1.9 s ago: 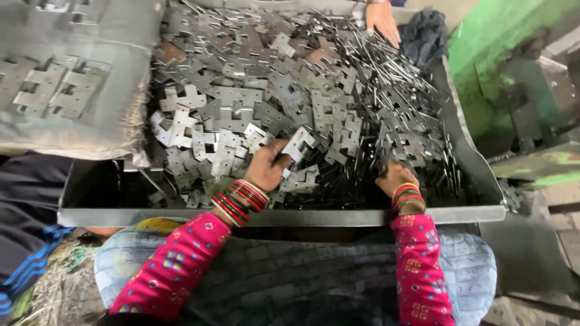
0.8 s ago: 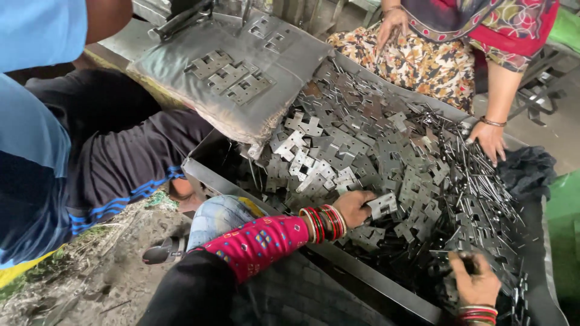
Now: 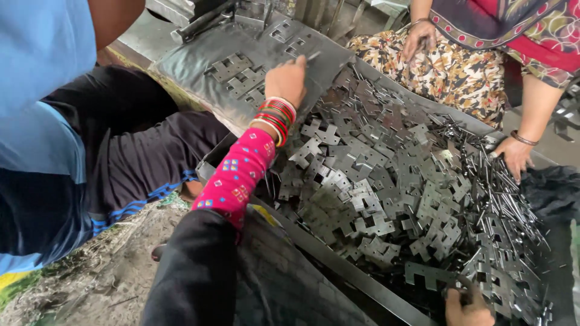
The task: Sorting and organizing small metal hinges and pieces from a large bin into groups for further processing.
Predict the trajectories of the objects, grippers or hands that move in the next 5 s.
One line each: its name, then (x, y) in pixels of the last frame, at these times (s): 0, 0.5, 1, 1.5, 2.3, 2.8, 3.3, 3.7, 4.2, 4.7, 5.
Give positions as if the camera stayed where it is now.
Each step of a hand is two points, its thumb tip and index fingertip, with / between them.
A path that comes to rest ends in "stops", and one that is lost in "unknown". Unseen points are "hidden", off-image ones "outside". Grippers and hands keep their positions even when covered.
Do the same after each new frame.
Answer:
assembled steel hinge: (308, 60) (291, 66) stops
notched steel hinge leaf: (431, 277) (428, 274) (446, 270) (468, 274) (498, 287) (431, 259) (421, 238) (415, 216) (405, 189) (324, 45) (283, 39)
notched steel hinge leaf: hidden hidden (380, 137) (385, 150) (382, 145) (416, 165) (420, 231) (411, 208) (402, 184) (321, 42) (280, 36)
left hand: (300, 79)/(302, 65) (348, 106)/(342, 98) (362, 154)/(378, 140) (371, 153)/(382, 139) (389, 149)/(384, 145) (395, 165)/(399, 160) (413, 245)/(419, 229) (402, 215)/(404, 206) (388, 192)/(393, 179) (307, 63)/(314, 47) (277, 46)/(278, 41)
right hand: (453, 290)/(463, 279) (454, 289)/(460, 275) (477, 285)/(480, 277) (471, 274)/(464, 261) (499, 266)/(488, 267) (414, 260)/(411, 252) (430, 244)/(424, 231) (451, 289)/(469, 288) (458, 270)/(468, 272) (472, 280)/(478, 288) (477, 284)/(482, 287)

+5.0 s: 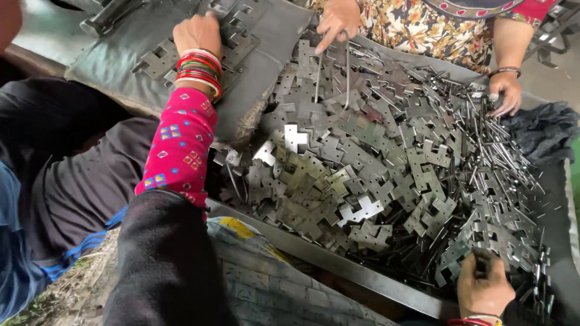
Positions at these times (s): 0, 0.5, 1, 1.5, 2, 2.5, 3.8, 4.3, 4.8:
notched steel hinge leaf: (214, 18) (214, 31) (215, 44) stops
notched steel hinge leaf: (208, 15) (208, 23) (208, 30) (207, 37) stops
notched steel hinge leaf: (456, 260) (461, 260) (500, 260) (497, 262) (547, 278) (424, 196) (374, 198) (332, 83) (190, 22)
notched steel hinge leaf: hidden hidden (442, 174) (414, 208) (360, 166) (369, 172) (371, 191) (325, 77) (185, 17)
notched steel hinge leaf: hidden hidden hidden hidden hidden hidden hidden (494, 223) (503, 234)
left hand: (210, 28)/(209, 22) (386, 124)/(381, 119) (445, 214)/(454, 192) (418, 206)/(417, 192) (352, 169)/(356, 159) (352, 174)/(363, 163) (374, 198)/(374, 187) (312, 100)/(322, 85) (188, 23)/(188, 17)
right hand: (472, 255)/(477, 258) (483, 257)/(490, 262) (492, 258)/(505, 252) (492, 258)/(504, 255) (539, 293)/(545, 273) (422, 199)/(433, 200) (454, 245)/(471, 239) (506, 245)/(507, 241) (517, 251)/(512, 249)

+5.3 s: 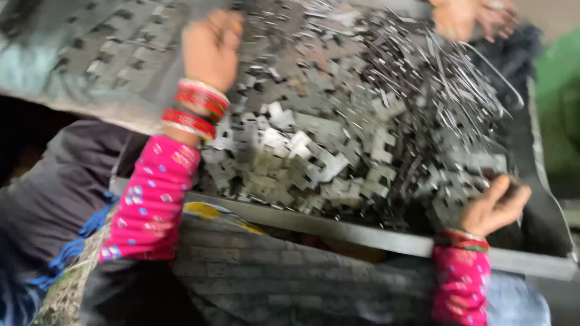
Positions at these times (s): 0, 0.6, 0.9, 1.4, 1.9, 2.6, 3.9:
notched steel hinge leaf: (480, 164) (494, 170) (462, 169) (476, 190) (377, 174) (328, 113) hidden
notched steel hinge leaf: hidden (345, 143) (353, 153) (320, 127) (371, 168) (322, 109) hidden
left hand: (232, 30)/(233, 30) (354, 175)/(343, 153) (357, 170)/(352, 153) (322, 110)/(330, 114) (361, 186)/(363, 168) (304, 131)/(312, 110) (293, 100)/(300, 98)
right hand: (505, 182)/(498, 186) (490, 177)/(474, 187) (446, 175)/(454, 177) (479, 183)/(465, 181) (380, 180)/(371, 173) (434, 180)/(443, 175) (430, 179)/(440, 172)

